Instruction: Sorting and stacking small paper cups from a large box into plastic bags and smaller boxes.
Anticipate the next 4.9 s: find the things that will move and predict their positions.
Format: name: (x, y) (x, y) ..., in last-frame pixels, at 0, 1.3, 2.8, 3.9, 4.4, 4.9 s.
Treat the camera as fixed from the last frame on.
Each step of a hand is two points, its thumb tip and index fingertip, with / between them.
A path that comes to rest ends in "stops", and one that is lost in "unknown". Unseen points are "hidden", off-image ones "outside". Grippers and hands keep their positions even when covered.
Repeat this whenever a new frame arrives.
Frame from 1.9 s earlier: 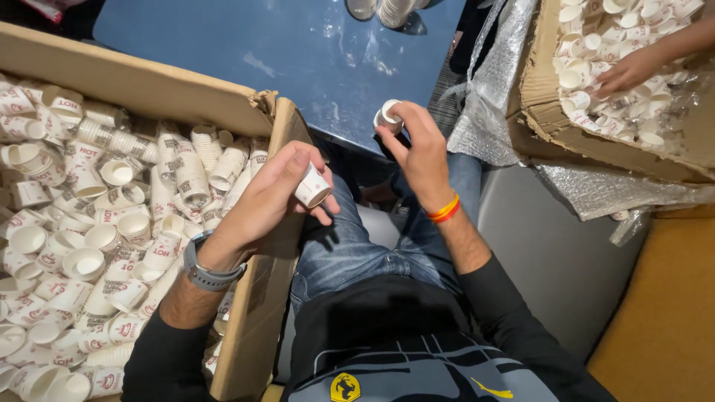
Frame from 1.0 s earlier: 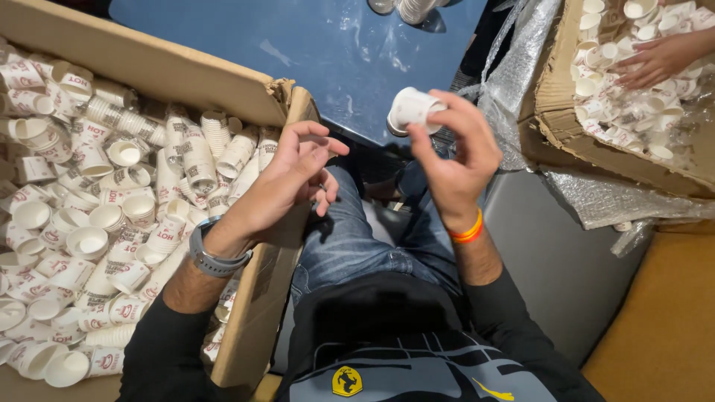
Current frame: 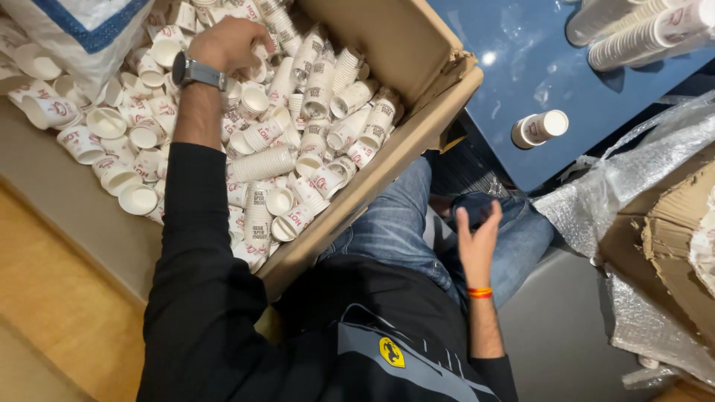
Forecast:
small white paper cup: hidden hidden (610, 164) (588, 139) hidden hidden
small white paper cup: hidden hidden (482, 162) (492, 161) (610, 148) (562, 142)
left hand: (250, 69)/(266, 48) (215, 10)/outside (482, 180)/(510, 152) (485, 158)/(506, 130) (481, 176)/(505, 151) (432, 116)/(446, 101)
right hand: (459, 213)/(492, 199) (437, 230)/(449, 223) (608, 172)/(640, 151) (529, 179)/(541, 168) (588, 155)/(627, 151) (532, 184)/(608, 171)

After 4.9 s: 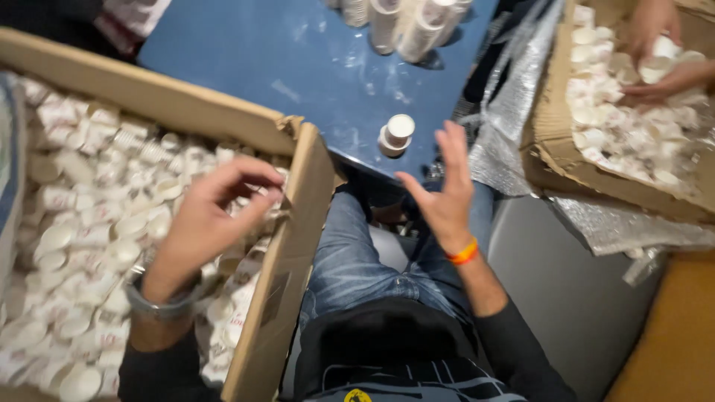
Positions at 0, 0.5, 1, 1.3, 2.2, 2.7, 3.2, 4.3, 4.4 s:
small white paper cup: hidden hidden hidden hidden hidden hidden (190, 179) (302, 226) (307, 231)
left hand: (266, 190)/(269, 171) (87, 168)/(51, 144) (104, 132)/(65, 94) (99, 126)/(83, 102) (110, 116)/(54, 91) unknown
right hand: (402, 172)/(440, 131) (442, 235)/(457, 218) (444, 238)/(458, 223) (445, 237)/(460, 223) (445, 241)/(459, 228) (447, 243)/(461, 231) (455, 268)/(471, 221) (389, 264)/(407, 209) (358, 247)/(374, 202)

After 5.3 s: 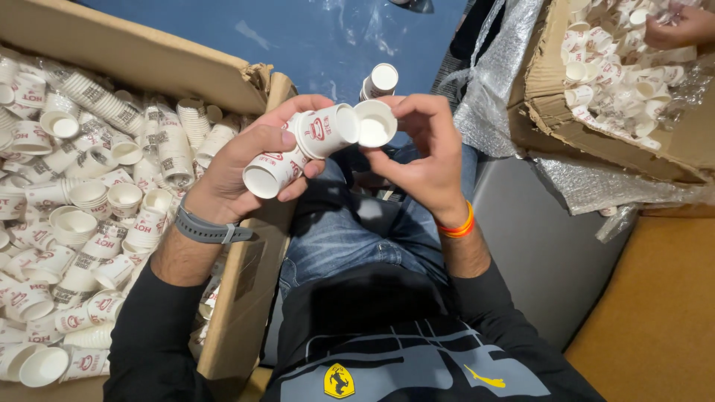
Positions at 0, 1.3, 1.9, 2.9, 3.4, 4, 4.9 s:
small white paper cup: (374, 123) (381, 96) (389, 90) (389, 90) hidden hidden hidden
small white paper cup: (333, 127) (339, 118) (349, 122) (370, 124) (385, 106) (391, 101) hidden
small white paper cup: hidden hidden hidden (328, 134) (341, 133) (343, 136) (388, 100)
small white paper cup: (271, 172) (290, 158) (301, 168) (290, 176) (293, 180) (299, 186) (294, 191)
small white paper cup: hidden hidden hidden hidden (297, 140) (304, 147) (304, 156)
left hand: (290, 139)/(330, 106) (307, 116)/(329, 106) (326, 121)/(346, 110) (316, 141)/(331, 119) (319, 141)/(331, 118) (327, 148)/(340, 127) (318, 146)/(331, 146)
right hand: (364, 151)/(394, 109) (366, 106)/(389, 94) (404, 137)/(445, 82) (364, 150)/(384, 123) (375, 123)/(384, 100) (342, 165)/(352, 140) (336, 234)/(369, 179)

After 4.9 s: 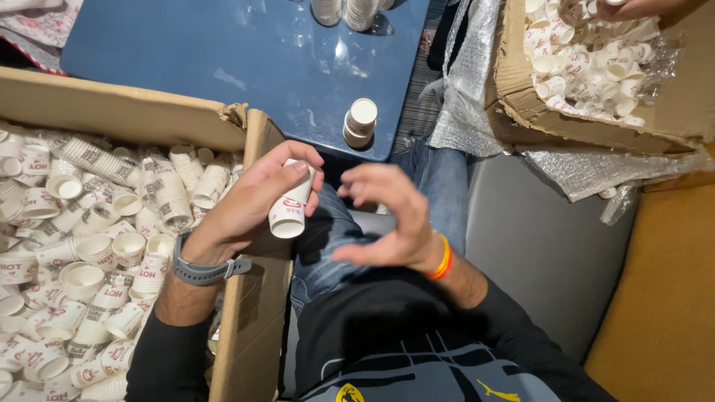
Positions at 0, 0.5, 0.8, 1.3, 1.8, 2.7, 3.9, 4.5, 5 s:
small white paper cup: (288, 212) (372, 152) (378, 112) hidden hidden hidden hidden hidden hidden
small white paper cup: (295, 179) (303, 162) (320, 170) (368, 112) (358, 103) stops
left hand: (304, 167)/(318, 165) (293, 154)/(311, 136) (323, 177)/(328, 140) (377, 122)/(381, 85) (295, 123)/(279, 79) (227, 194)/(225, 176) (190, 163)/(169, 172) (210, 177)/(192, 170) (211, 175)/(193, 170)
right hand: (333, 247)/(354, 190) (374, 172)/(387, 154) (371, 134)/(370, 109) (364, 145)/(396, 92) (359, 140)/(396, 92) (402, 204)/(408, 185) (400, 211)/(405, 199) (408, 215)/(411, 206) (404, 217)/(408, 210)

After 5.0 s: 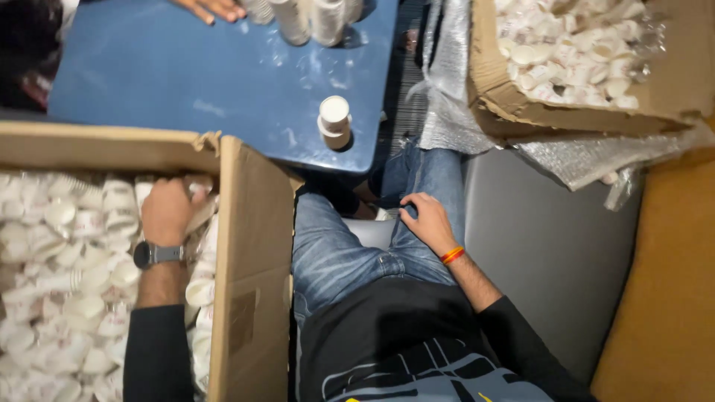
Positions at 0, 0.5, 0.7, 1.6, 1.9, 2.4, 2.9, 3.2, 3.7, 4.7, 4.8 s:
small white paper cup: hidden (213, 247) (317, 298) (334, 102) (323, 102) (326, 100) (326, 100) (326, 100) (326, 100) hidden hidden
few nested paper cups: hidden hidden hidden hidden hidden (204, 273) (203, 277) (220, 286) (220, 273) (360, 126) (331, 106)
left hand: (207, 193)/(189, 190) (197, 265)/(177, 242) (319, 313)/(288, 297) (170, 321)/(150, 316) (163, 313)/(137, 314) (212, 297)/(218, 263) (232, 292)/(221, 253) (251, 299)/(250, 254) (250, 281)/(240, 243) (373, 151)/(364, 96) (352, 132)/(338, 84)
right hand: (400, 213)/(403, 206) (365, 231)/(372, 192) (314, 330)/(299, 273) (324, 118)/(335, 94) (312, 128)/(310, 104) (218, 315)/(194, 236) (241, 285)/(216, 257) (252, 298)/(230, 269) (259, 304)/(237, 280) (322, 144)/(324, 121) (322, 142)/(327, 120)

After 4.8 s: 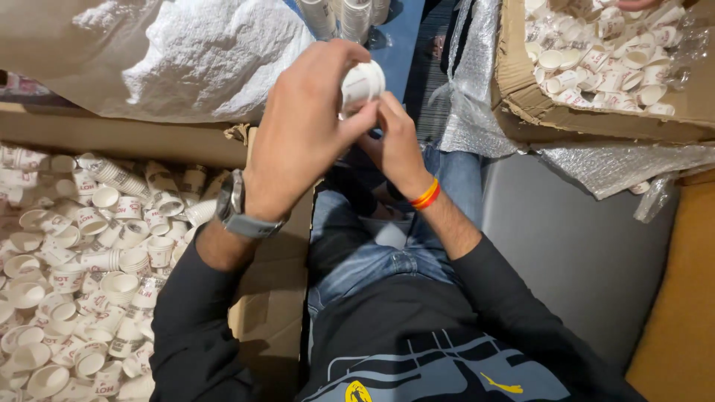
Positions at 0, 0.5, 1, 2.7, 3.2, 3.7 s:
few nested paper cups: (361, 86) (362, 106) (359, 79) (364, 102) (369, 102) (358, 104)
white woven sack of plastic wrappers: (168, 56) (168, 56) (168, 56) hidden hidden (629, 278)
left hand: (379, 113)/(368, 65) (375, 117)/(355, 81) (383, 95)/(354, 57) (375, 129)/(354, 98) (378, 127)/(356, 96) (377, 133)/(361, 98)
right hand: (350, 129)/(356, 108) (354, 138)/(389, 81) (359, 118)/(383, 72) unknown

